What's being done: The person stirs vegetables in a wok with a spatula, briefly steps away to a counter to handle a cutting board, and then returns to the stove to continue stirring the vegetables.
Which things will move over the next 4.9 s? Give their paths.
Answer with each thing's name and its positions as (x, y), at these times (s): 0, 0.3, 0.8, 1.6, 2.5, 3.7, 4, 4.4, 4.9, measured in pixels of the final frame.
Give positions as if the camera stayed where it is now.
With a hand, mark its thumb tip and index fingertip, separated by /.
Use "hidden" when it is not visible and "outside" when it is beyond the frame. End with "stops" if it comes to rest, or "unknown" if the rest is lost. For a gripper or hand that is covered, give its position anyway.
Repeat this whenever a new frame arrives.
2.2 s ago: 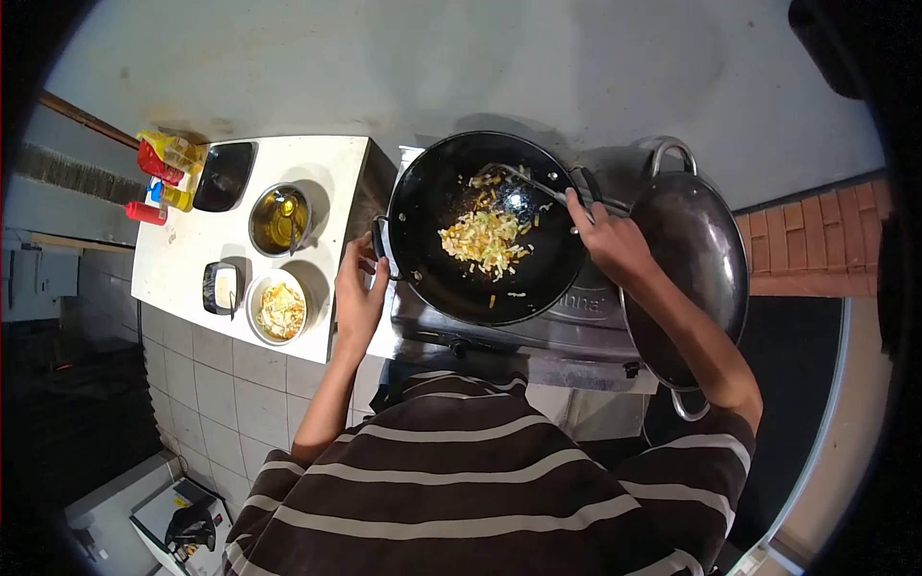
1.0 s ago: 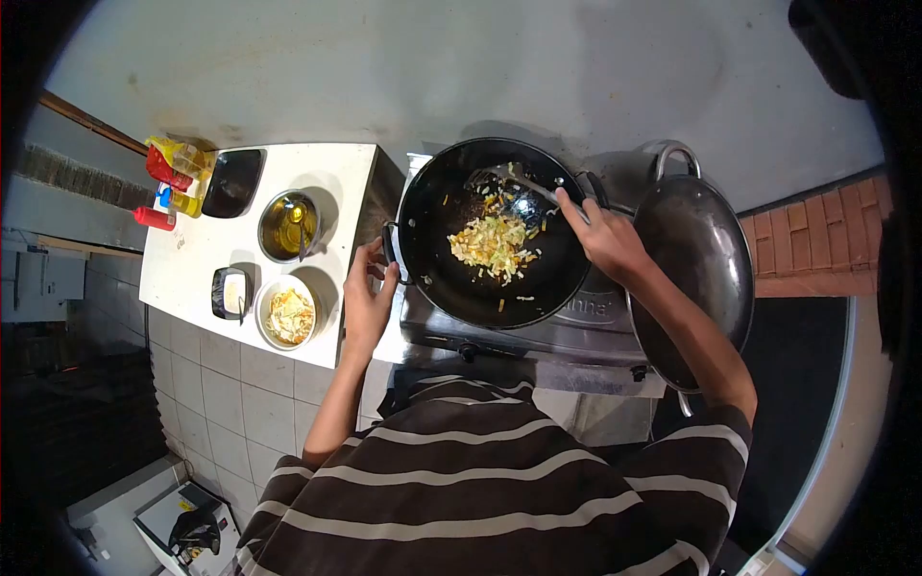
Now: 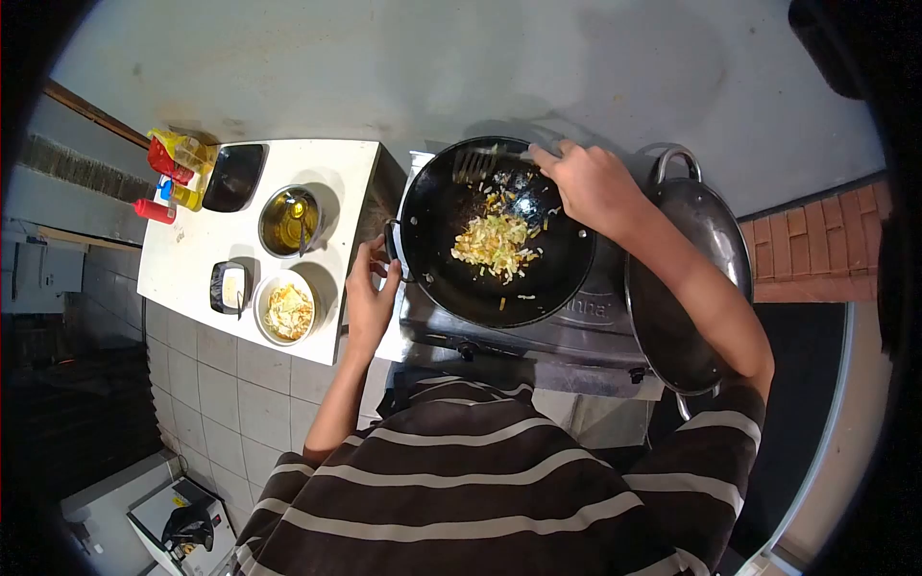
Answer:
metal slotted spatula: (504, 158) (531, 207) (527, 193) (564, 229) (521, 267) (550, 317) (524, 285) (526, 292) (508, 165)
right hand: (568, 180)/(538, 150) (566, 223)/(554, 203) (567, 184)/(570, 183) (589, 200)/(597, 198) (559, 293)/(531, 310) (580, 375)/(586, 347) (537, 334)/(538, 304) (546, 341)/(544, 308) (535, 176)/(526, 157)

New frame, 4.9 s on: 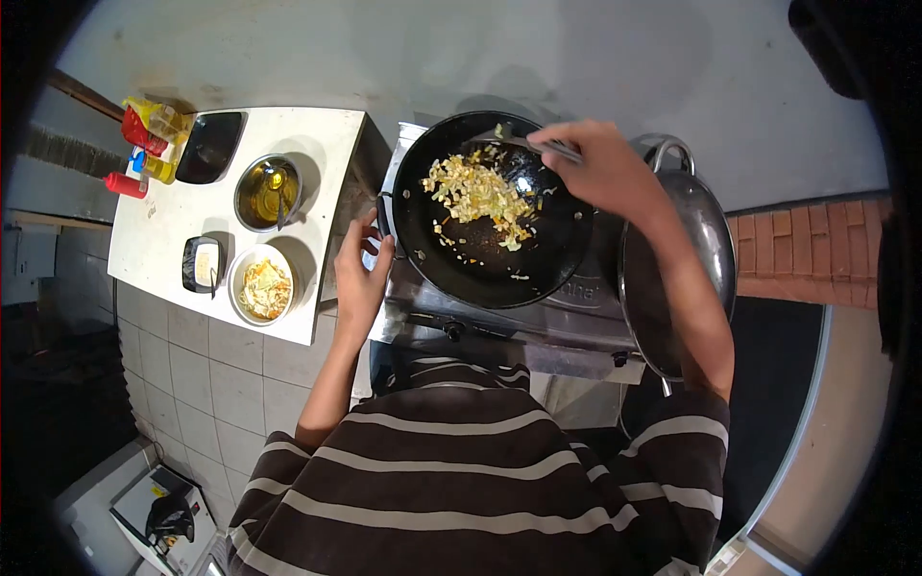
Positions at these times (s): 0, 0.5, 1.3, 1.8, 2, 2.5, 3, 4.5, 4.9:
metal slotted spatula: (519, 141) (496, 138) (565, 188) (563, 199) (559, 203) (558, 221) (502, 230) (649, 244) (662, 259)
left hand: (390, 240)/(375, 212) (390, 241)/(375, 212) (390, 239)/(376, 212) (386, 243)/(372, 216) (385, 246)/(364, 222) (388, 244)/(358, 227) (393, 243)/(376, 214) stops
right hand: (548, 155)/(537, 134) (536, 143)/(527, 139) (597, 181)/(602, 193) (617, 215)/(611, 205) (624, 208)/(614, 201) (604, 222)/(591, 214) (538, 246)/(551, 246) (713, 236)/(698, 206) (729, 237)/(715, 207)

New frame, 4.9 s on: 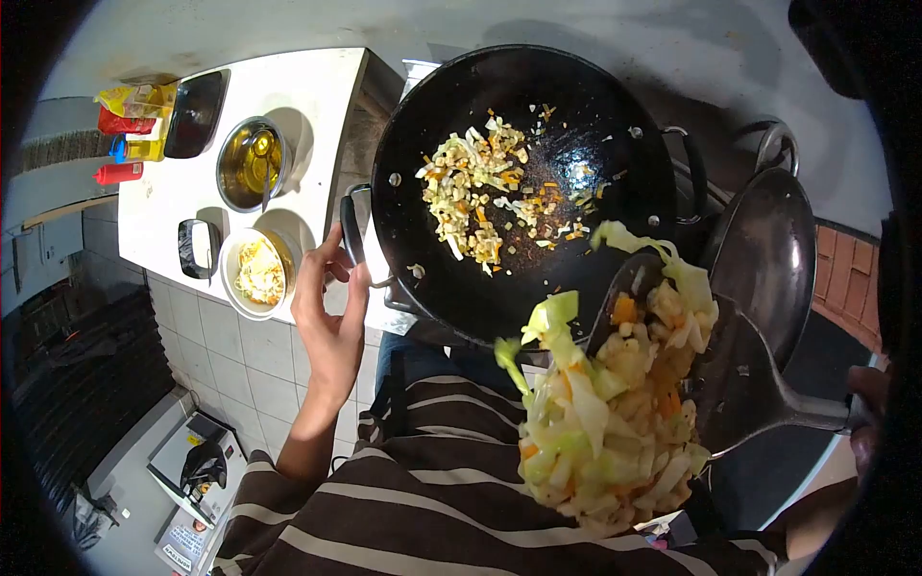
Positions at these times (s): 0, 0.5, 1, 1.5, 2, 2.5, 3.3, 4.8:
metal slotted spatula: (764, 396) (630, 218) (587, 106) (498, 61) (520, 112) (552, 192) (552, 272) (534, 338)
right hand: (851, 427)/(861, 355) (698, 288)/(698, 259) (714, 186)/(680, 109) (653, 84)/(586, 39) (590, 134)/(584, 102) (617, 188)/(636, 181) (601, 349)/(602, 311) (538, 419)/(556, 378)

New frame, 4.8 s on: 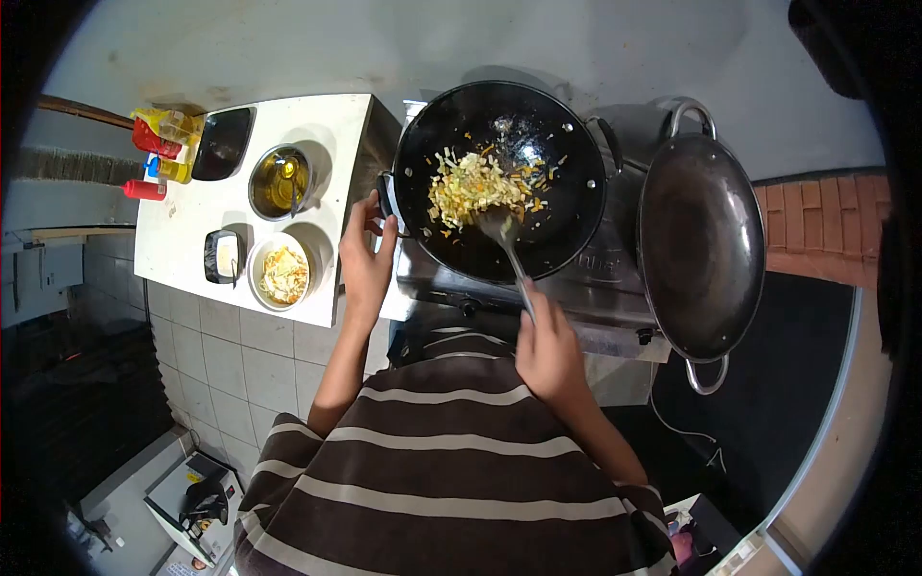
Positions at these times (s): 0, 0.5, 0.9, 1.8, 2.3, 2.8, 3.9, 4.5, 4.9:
metal slotted spatula: (510, 251) (500, 232) (503, 209) (544, 218) (578, 190) (597, 162) (477, 158) (472, 117) (488, 115)
right hand: (525, 320)/(531, 277) (505, 304)/(516, 257) (509, 270)/(518, 233) (583, 301)/(564, 249) (637, 254)/(612, 215) (651, 185)/(649, 169) (523, 140)/(517, 130) (520, 116)/(511, 106) (534, 108)/(529, 100)

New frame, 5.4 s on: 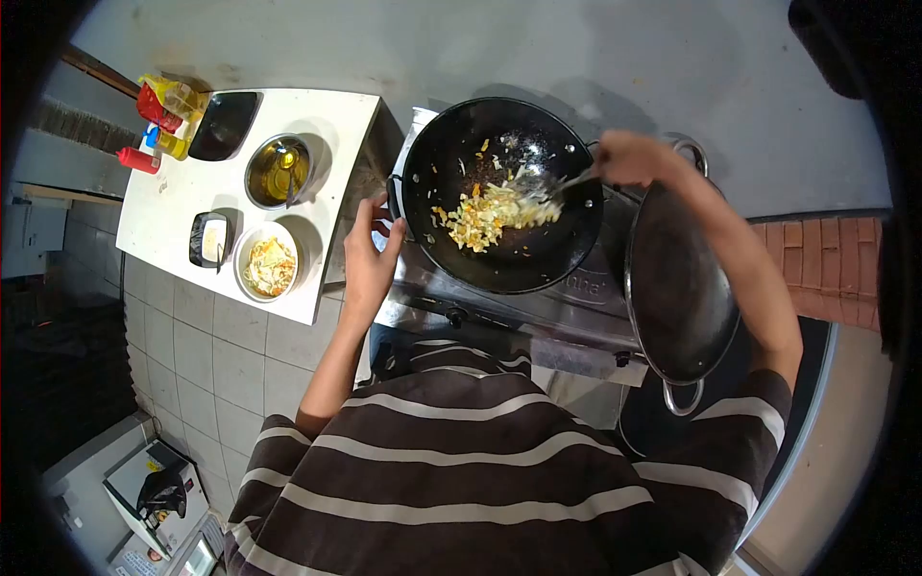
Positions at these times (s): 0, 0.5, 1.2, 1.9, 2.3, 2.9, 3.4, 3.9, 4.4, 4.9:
metal slotted spatula: (556, 189) (521, 218) (571, 222) (483, 171) (486, 175) (508, 178) (519, 264) (528, 274) (492, 262) (479, 228)
right hand: (594, 170)/(607, 173) (572, 270)/(572, 245) (615, 208)/(624, 221) (532, 149)/(515, 143) (530, 155)/(503, 151) (588, 170)/(543, 160) (581, 350)/(571, 305) (535, 355)/(543, 316) (499, 335)/(504, 302) (468, 301)/(481, 273)

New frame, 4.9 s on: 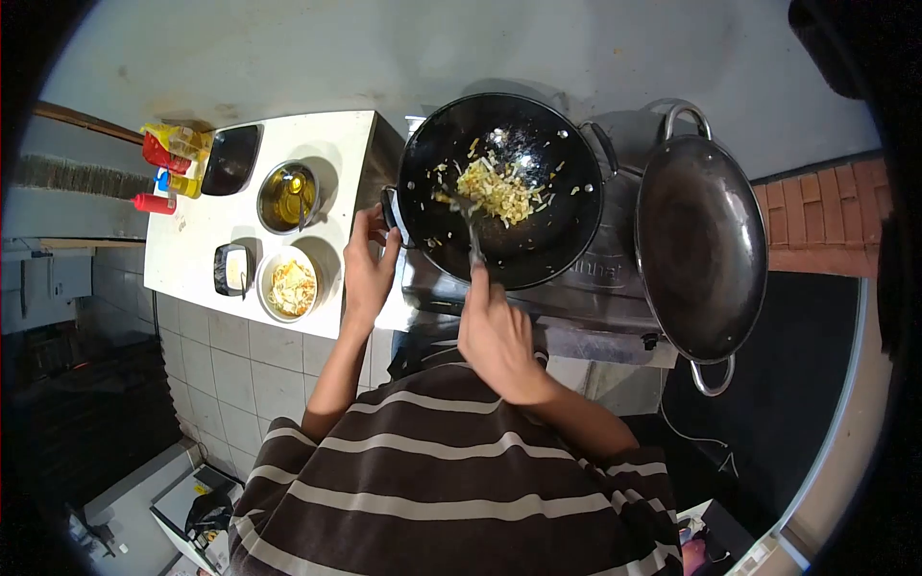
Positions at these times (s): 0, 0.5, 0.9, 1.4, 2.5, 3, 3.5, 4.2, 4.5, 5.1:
metal slotted spatula: (471, 228) (477, 203) (501, 185) (416, 130) (470, 121) (503, 121) (505, 151) (548, 136) (546, 161) (563, 194)
right hand: (469, 301)/(479, 271) (484, 259)/(495, 235) (512, 216)/(516, 199) (473, 117)/(449, 96) (519, 111)/(516, 104) (547, 128)/(545, 121) (549, 157)/(558, 160) (592, 128)/(597, 131) (583, 147)/(592, 143) (590, 169)/(615, 170)

